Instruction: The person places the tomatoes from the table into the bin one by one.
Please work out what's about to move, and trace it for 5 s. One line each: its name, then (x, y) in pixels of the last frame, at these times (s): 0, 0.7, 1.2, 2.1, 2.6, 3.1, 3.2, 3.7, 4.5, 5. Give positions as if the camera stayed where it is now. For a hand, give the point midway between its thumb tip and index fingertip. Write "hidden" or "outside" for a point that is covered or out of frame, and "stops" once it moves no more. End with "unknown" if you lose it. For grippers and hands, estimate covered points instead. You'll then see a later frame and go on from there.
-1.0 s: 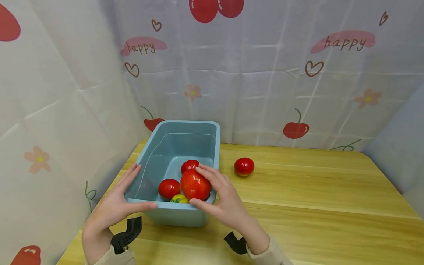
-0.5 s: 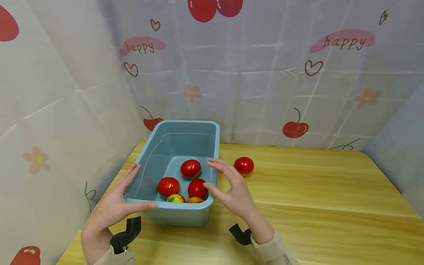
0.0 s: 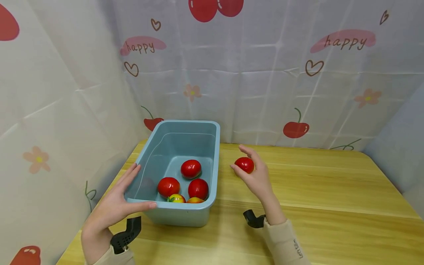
red tomato with yellow patch: (244, 166) (244, 166) (244, 166) (245, 165) (249, 161) (247, 154) (247, 153) (242, 149) (218, 163) (204, 173)
right hand: (236, 156) (251, 156) (251, 165) (249, 166) (252, 162) (251, 155) (251, 153) (247, 150) (222, 164) (207, 174)

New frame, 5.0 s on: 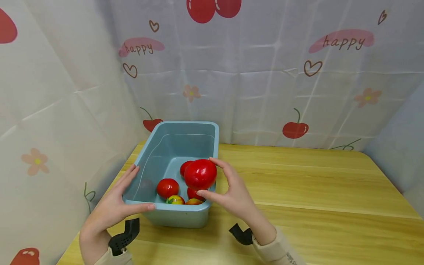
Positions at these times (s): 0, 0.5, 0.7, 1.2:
red tomato with yellow patch: (200, 174) (194, 187) (199, 179) (199, 179)
right hand: (205, 175) (199, 180) (199, 183) unknown

